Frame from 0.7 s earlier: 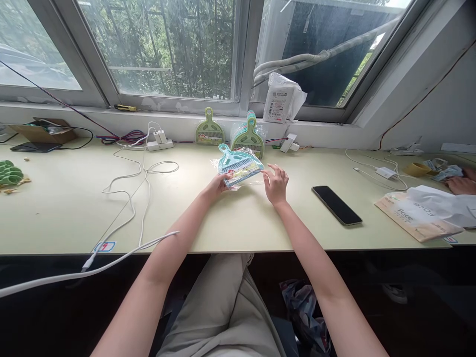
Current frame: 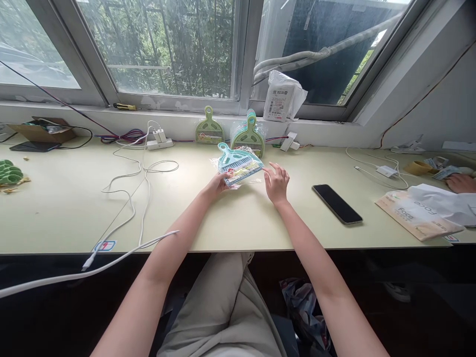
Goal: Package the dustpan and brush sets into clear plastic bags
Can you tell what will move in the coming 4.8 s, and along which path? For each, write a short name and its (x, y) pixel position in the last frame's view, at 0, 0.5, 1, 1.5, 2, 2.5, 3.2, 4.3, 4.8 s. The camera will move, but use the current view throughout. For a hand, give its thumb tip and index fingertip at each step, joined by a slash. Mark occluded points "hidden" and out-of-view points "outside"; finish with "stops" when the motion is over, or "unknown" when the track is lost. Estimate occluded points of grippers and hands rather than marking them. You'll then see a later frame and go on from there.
light blue dustpan and brush set in clear plastic bag: (239, 165) (240, 166) (239, 165) (239, 165) (239, 165) (240, 165) (236, 162) (245, 172) (247, 176)
left hand: (231, 177)/(234, 171) (232, 177)/(235, 171) (232, 178)/(235, 171) (232, 177)/(235, 171) (232, 178)/(235, 171) (232, 178)/(235, 171) (227, 174)/(230, 170) (237, 184)/(237, 180) (240, 188)/(240, 181)
right hand: (267, 173)/(263, 169) (260, 176)/(255, 174) (259, 177)/(256, 169) (259, 176)/(255, 168) (258, 177)/(254, 169) (259, 177)/(256, 171) (256, 179)/(258, 164) (269, 172)/(264, 168) (266, 177)/(267, 166)

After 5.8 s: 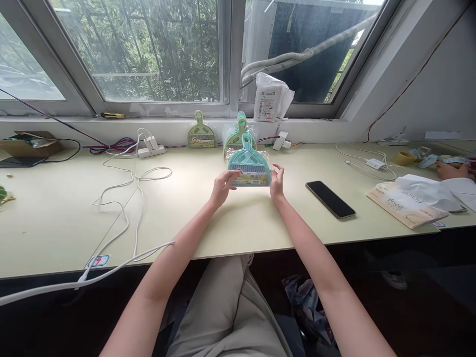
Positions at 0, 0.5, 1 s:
light blue dustpan and brush set in clear plastic bag: (248, 167) (243, 167) (239, 166)
left hand: (236, 178)/(241, 173) (228, 174)/(215, 160) (220, 176)/(222, 170)
right hand: (270, 170)/(272, 161) (252, 179)/(264, 157) (249, 180)/(251, 175)

